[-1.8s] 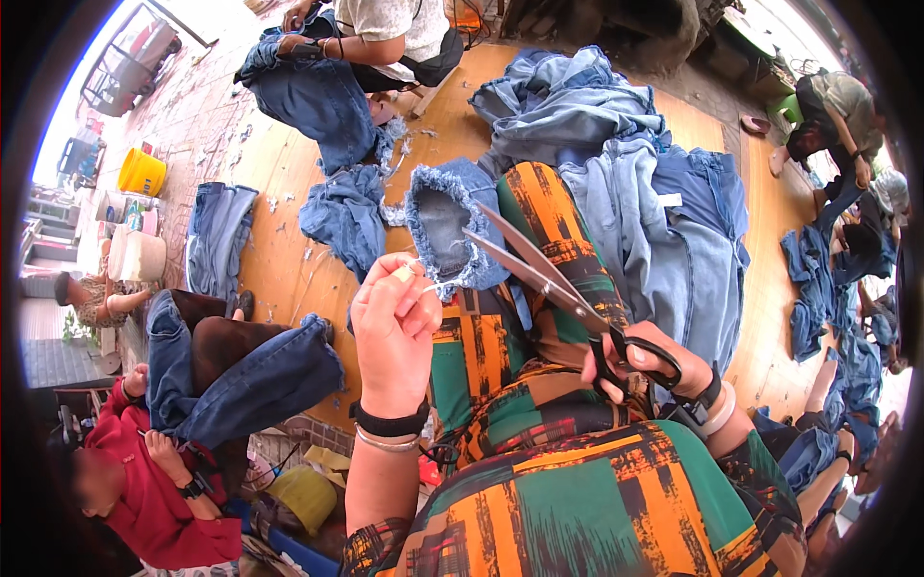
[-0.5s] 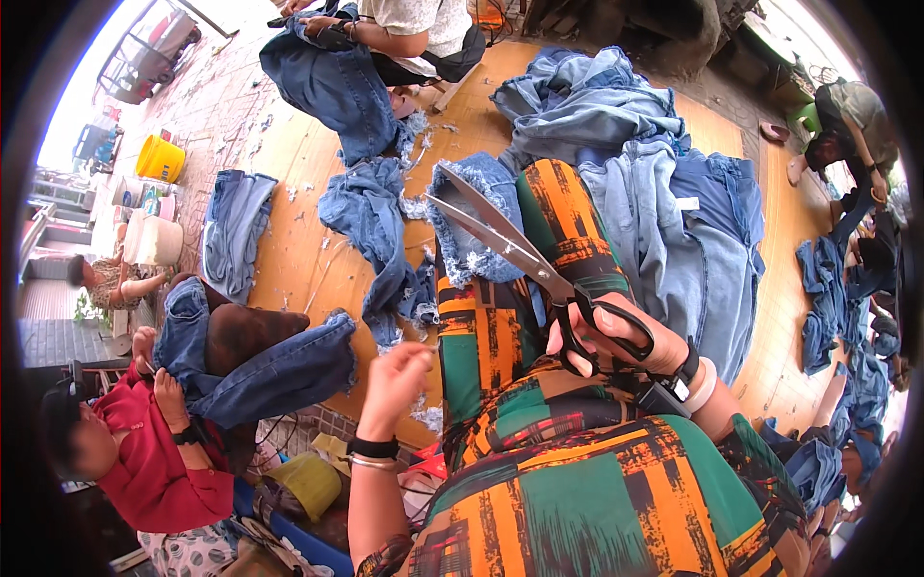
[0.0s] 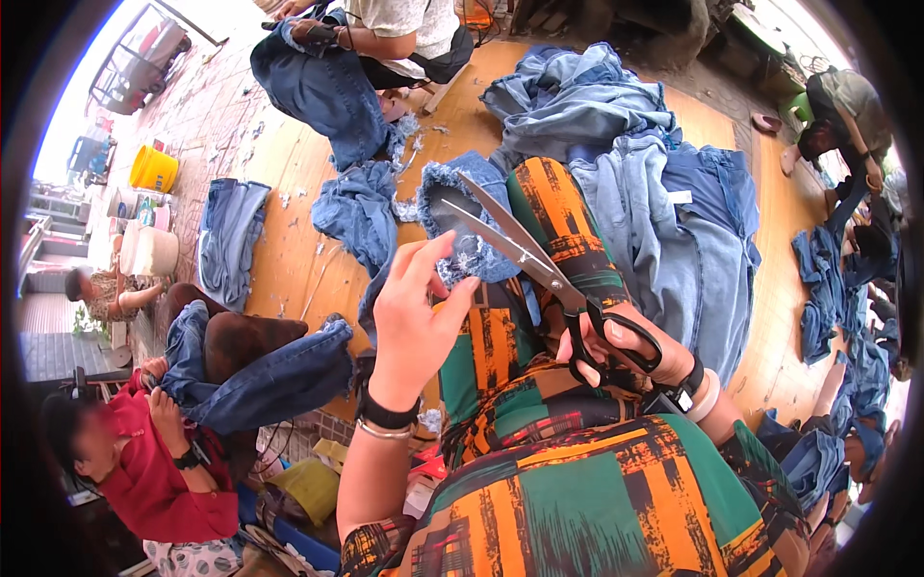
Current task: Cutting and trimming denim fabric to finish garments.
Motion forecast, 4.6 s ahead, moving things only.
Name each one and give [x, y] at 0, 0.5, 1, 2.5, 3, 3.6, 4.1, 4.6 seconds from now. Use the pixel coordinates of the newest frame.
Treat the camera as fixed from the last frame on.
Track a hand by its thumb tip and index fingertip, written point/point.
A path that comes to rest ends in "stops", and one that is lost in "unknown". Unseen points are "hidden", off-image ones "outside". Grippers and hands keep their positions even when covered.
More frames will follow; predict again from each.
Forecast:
large black-handled scissors: [569, 296] [572, 312] [574, 334] [559, 336] [521, 321] [553, 321] [555, 318] [566, 342]
left hand: [457, 276]/[447, 244] [443, 283]/[439, 284] [444, 288]/[441, 289] [445, 293]/[450, 298] [447, 299]/[450, 305] [423, 339]/[413, 326] [440, 290]/[439, 290] [431, 306]/[431, 310]
right hand: [610, 324]/[564, 357] [614, 341]/[575, 369] [618, 364]/[595, 388] [600, 364]/[584, 385] [556, 343]/[538, 374] [584, 358]/[561, 375] [591, 360]/[566, 373] [608, 376]/[596, 391]

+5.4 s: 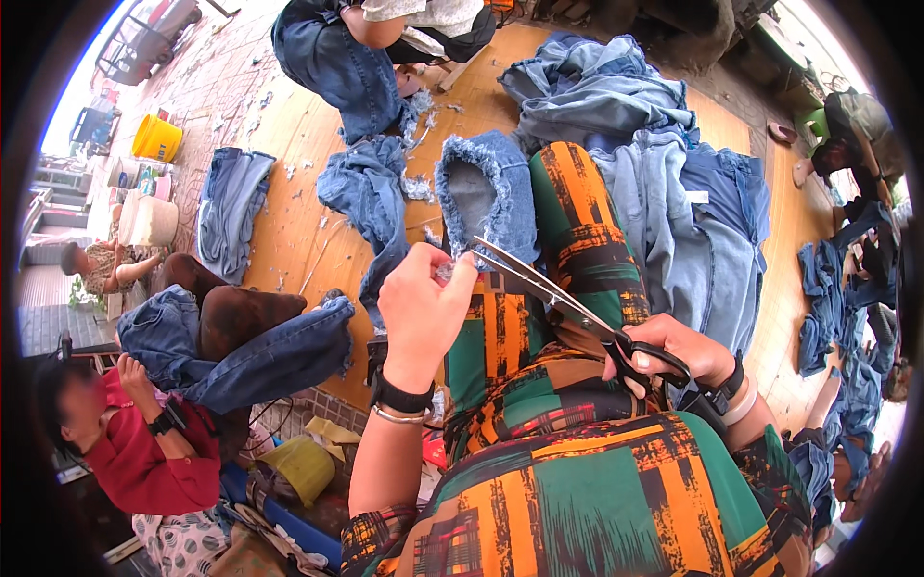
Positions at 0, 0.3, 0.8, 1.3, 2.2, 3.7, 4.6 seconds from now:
large black-handled scissors: [588, 322] [587, 320] [568, 329] [552, 312] [519, 289] [577, 338] [549, 332]
left hand: [463, 260]/[444, 271] [457, 271]/[446, 273] [432, 274]/[437, 279] [446, 278]/[441, 281] [420, 281]/[422, 282] [448, 300]/[451, 296] [423, 295]/[425, 296]
right hand: [629, 362]/[613, 377] [627, 362]/[611, 377] [616, 369]/[603, 379] [601, 347]/[589, 372] [552, 333]/[548, 347] [626, 386]/[611, 394] [592, 372]/[584, 384]

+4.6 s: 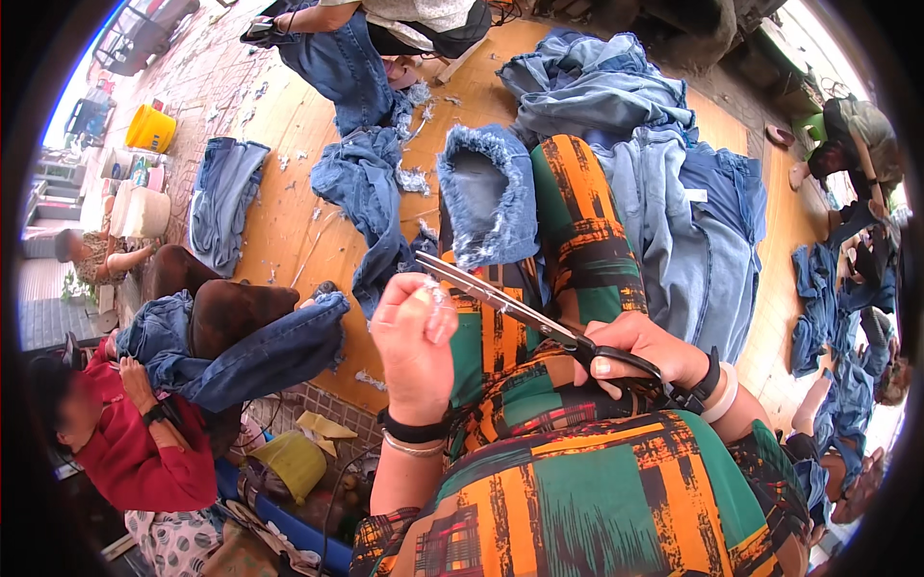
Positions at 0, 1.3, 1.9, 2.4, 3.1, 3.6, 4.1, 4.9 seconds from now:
large black-handled scissors: [549, 327] [595, 300] [595, 300] [601, 299] [603, 298] [593, 296] [596, 296] [584, 316]
left hand: [421, 287]/[424, 289] [456, 260]/[454, 258] [450, 258]/[438, 232] [456, 249]/[453, 251] [481, 231]/[475, 233] [402, 256]/[393, 231] [469, 250]/[466, 252] [470, 250]/[470, 252]
right hand: [593, 369]/[583, 380] [629, 356]/[611, 368] [628, 355]/[610, 367] [631, 353]/[612, 365] [634, 354]/[614, 365] [627, 356]/[609, 366] [634, 358]/[599, 364] [622, 379]/[606, 374]

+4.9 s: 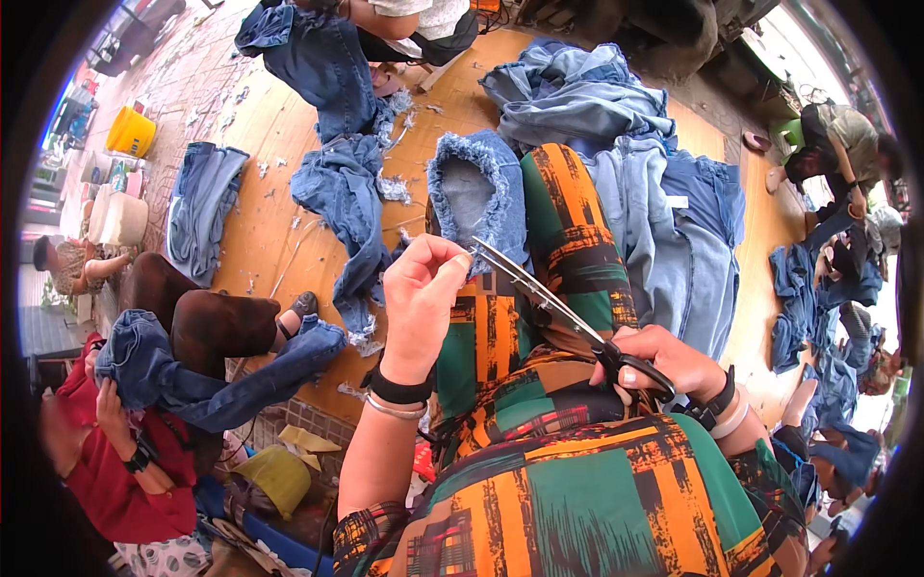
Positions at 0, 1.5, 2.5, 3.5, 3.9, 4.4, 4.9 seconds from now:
large black-handled scissors: [577, 322] [573, 316] [563, 335] [579, 335] [572, 331] [579, 337] [577, 339]
left hand: [463, 258]/[464, 260] [380, 302]/[371, 281] [434, 269]/[430, 267] [452, 269]/[449, 267] [453, 267]/[449, 261] [454, 268]/[451, 266] [454, 271]/[449, 270]
right hand: [619, 382]/[600, 378] [603, 382]/[586, 371] [597, 394]/[579, 357] [622, 384]/[600, 378] [614, 378]/[594, 378] [621, 385]/[601, 382] [622, 386]/[600, 385]

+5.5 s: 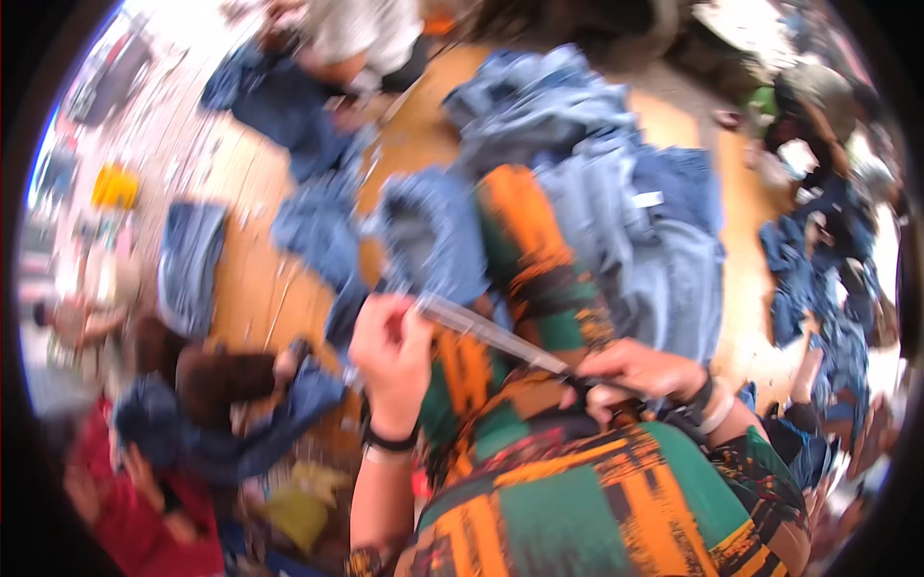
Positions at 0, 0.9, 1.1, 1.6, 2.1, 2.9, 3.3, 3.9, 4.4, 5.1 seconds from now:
large black-handled scissors: [546, 361] [553, 376] [551, 370] [505, 360] [519, 342] [531, 341] stops
left hand: [411, 313]/[408, 314] [363, 311]/[362, 301] [391, 305]/[399, 309] [391, 327]/[399, 332] [398, 326]/[402, 330] [418, 330]/[399, 320] [416, 327]/[407, 327] [416, 329]/[407, 322] [445, 350]/[445, 347] [411, 303]/[401, 303]
right hand: [587, 401]/[571, 405] [544, 377]/[549, 396] [543, 378]/[545, 394] [530, 388]/[522, 408] [561, 383]/[546, 393] [575, 390]/[557, 393] stops

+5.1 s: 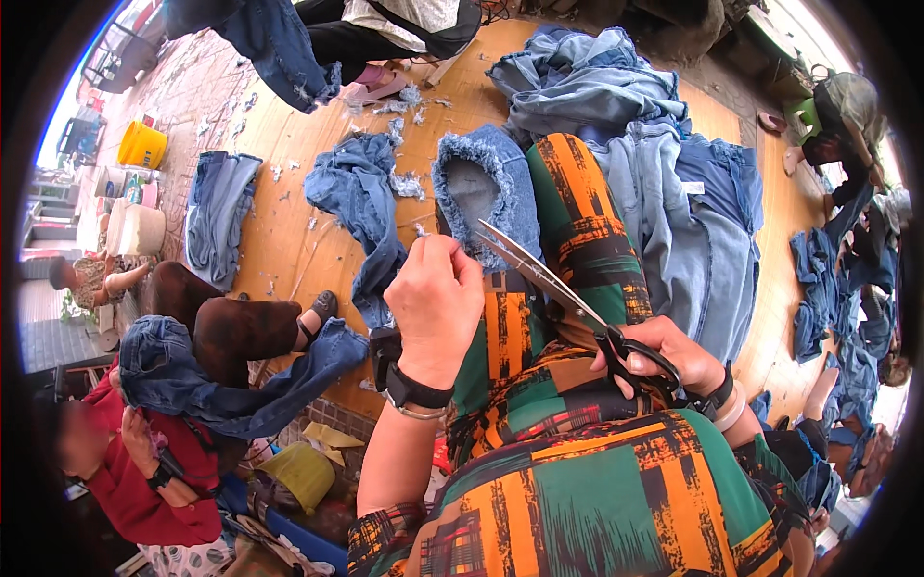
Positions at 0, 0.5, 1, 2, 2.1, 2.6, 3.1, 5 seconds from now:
large black-handled scissors: [586, 313] [581, 313] [580, 312] [552, 309] [551, 303] [558, 298] [561, 297] [545, 263]
left hand: [462, 253]/[452, 251] [432, 257]/[427, 259] [444, 258]/[440, 258] [418, 272]/[414, 270] [401, 273]/[396, 272] [460, 254]/[444, 247] [444, 258]/[439, 259] [411, 290]/[404, 282]
right hand: [626, 362]/[600, 367] [622, 364]/[597, 367] [622, 362]/[596, 367] [591, 351]/[571, 361] [588, 345]/[568, 355] [597, 349]/[572, 354] [601, 349]/[576, 354] [547, 347]/[531, 314]

